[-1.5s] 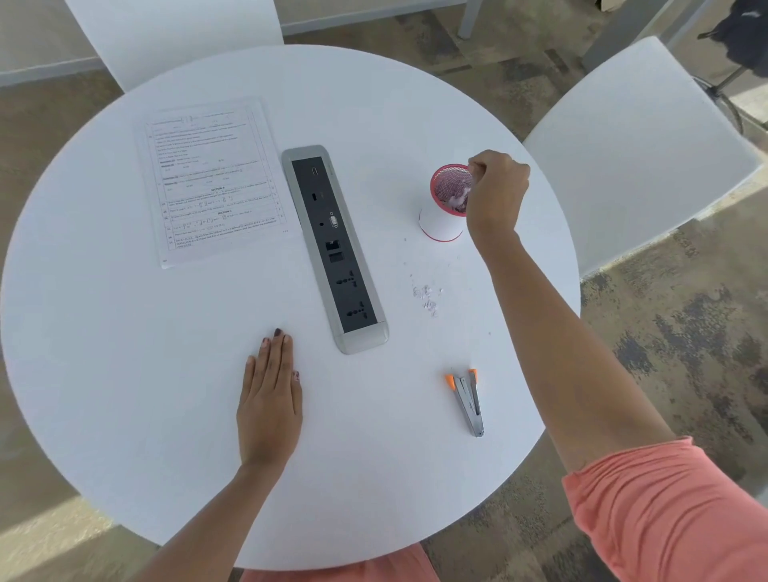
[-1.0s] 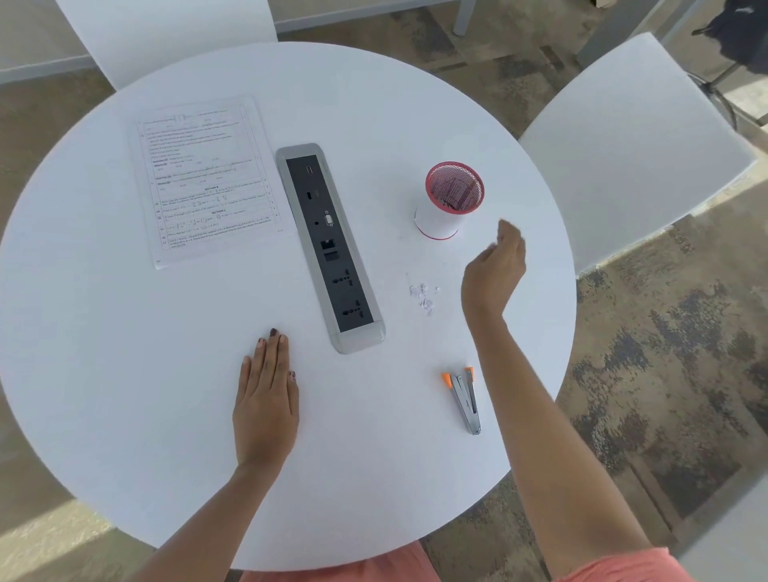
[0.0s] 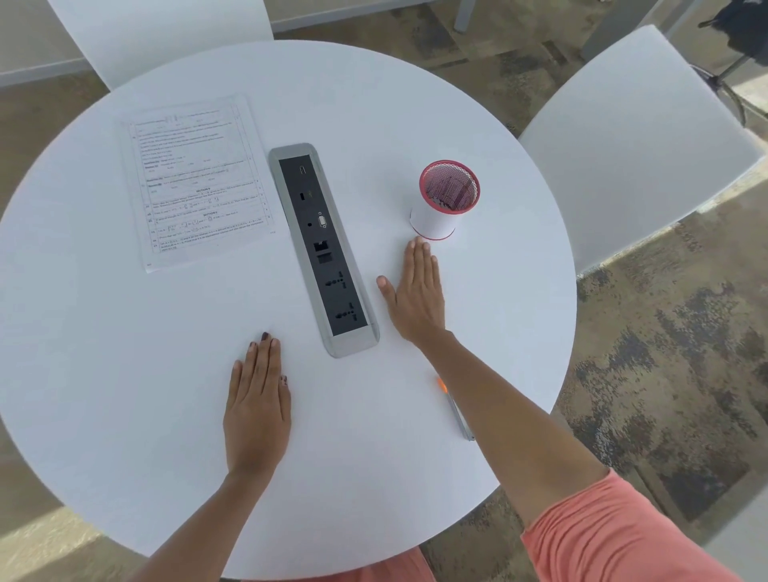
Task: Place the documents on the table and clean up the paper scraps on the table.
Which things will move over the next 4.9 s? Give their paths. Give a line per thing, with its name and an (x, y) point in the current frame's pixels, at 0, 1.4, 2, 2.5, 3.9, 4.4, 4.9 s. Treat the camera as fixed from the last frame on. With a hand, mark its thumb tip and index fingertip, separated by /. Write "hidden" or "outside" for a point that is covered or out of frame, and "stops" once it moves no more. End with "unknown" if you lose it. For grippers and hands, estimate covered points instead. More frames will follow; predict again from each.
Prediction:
right hand: (383, 274)/(416, 245) (422, 329)/(418, 329) (477, 188)/(465, 178) (479, 185)/(460, 179) (410, 318)/(436, 298) (409, 335)/(432, 303) (387, 292)/(426, 273)

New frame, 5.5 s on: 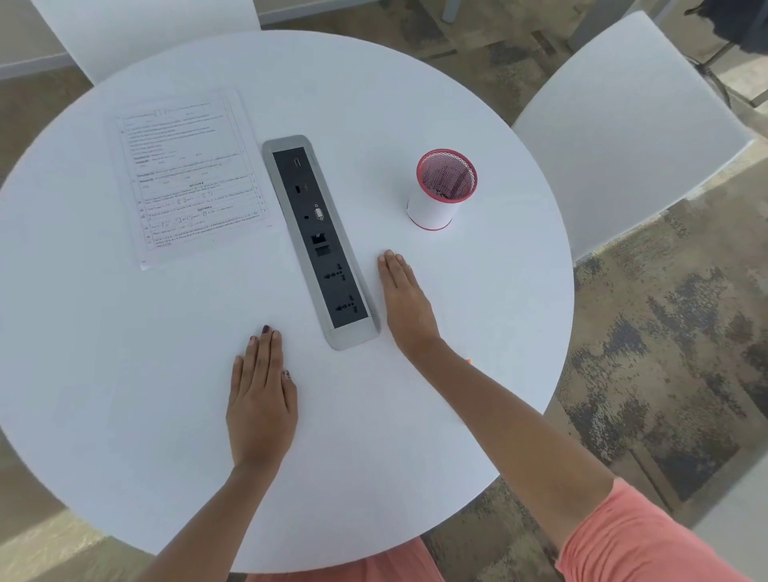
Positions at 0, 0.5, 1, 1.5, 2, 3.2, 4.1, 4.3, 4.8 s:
right hand: (401, 300)/(388, 260) (434, 349)/(408, 331) (414, 327)/(409, 320) (449, 236)/(450, 231) (478, 181)/(463, 169) (433, 311)/(420, 273) (413, 346)/(396, 344) (415, 347)/(398, 341) (410, 339)/(404, 329)

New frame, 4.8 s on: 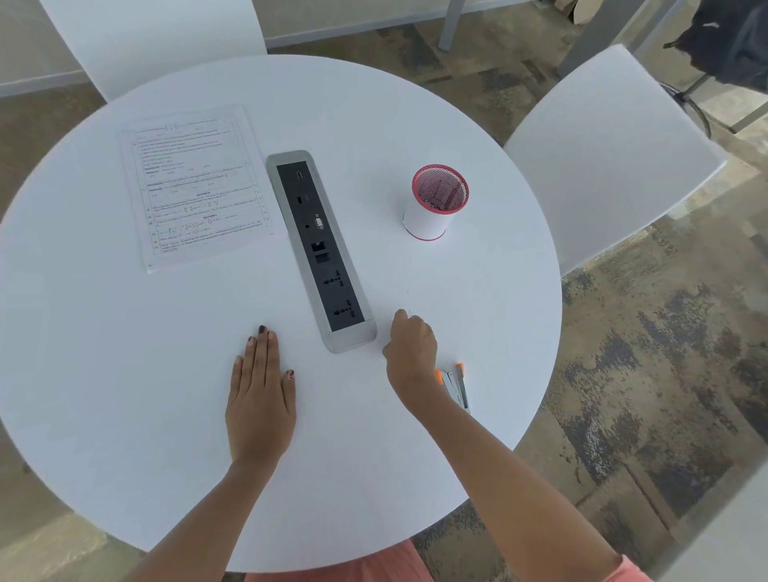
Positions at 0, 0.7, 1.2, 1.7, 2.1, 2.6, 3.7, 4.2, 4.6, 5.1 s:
right hand: (405, 342)/(399, 332) (464, 209)/(463, 199) (456, 231)/(444, 217) (401, 367)/(387, 312) (402, 385)/(382, 365) (413, 341)/(396, 334) (429, 344)/(426, 310) (403, 349)/(389, 318) (420, 352)/(397, 337) (407, 334)/(402, 324)

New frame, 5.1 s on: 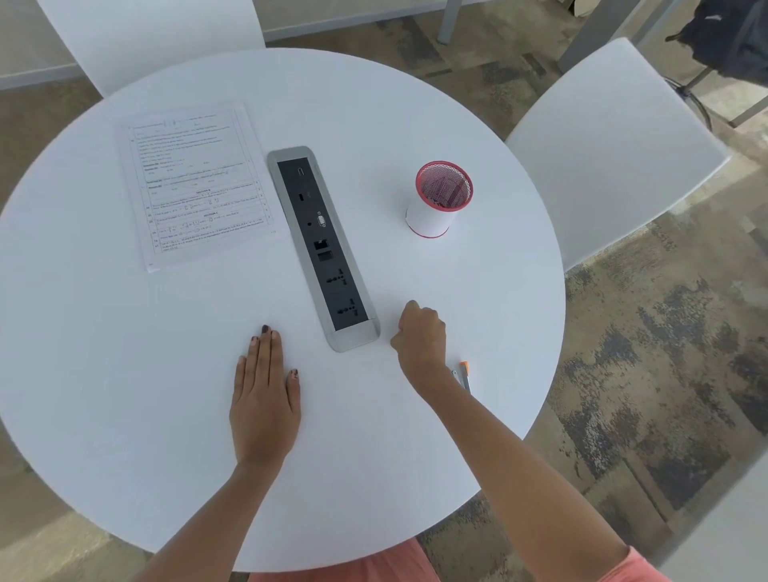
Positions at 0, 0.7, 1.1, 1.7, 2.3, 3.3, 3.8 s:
right hand: (411, 333)/(406, 323) (470, 199)/(472, 189) (476, 194)/(462, 183) (422, 334)/(405, 326) (424, 319)/(406, 314) (409, 337)/(400, 326) (417, 330)/(400, 328)

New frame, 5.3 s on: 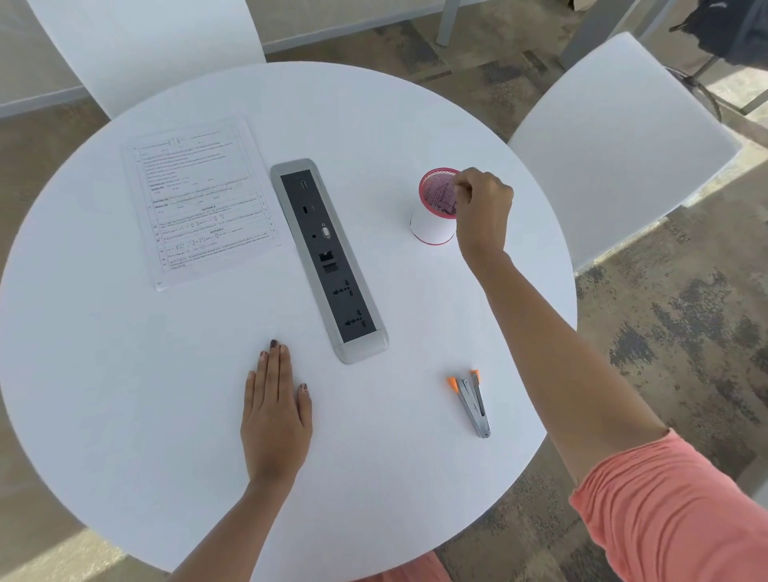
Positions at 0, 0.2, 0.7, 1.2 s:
right hand: (473, 194)/(458, 192) (478, 200)/(463, 193) (395, 353)/(400, 328) (421, 343)/(434, 315)

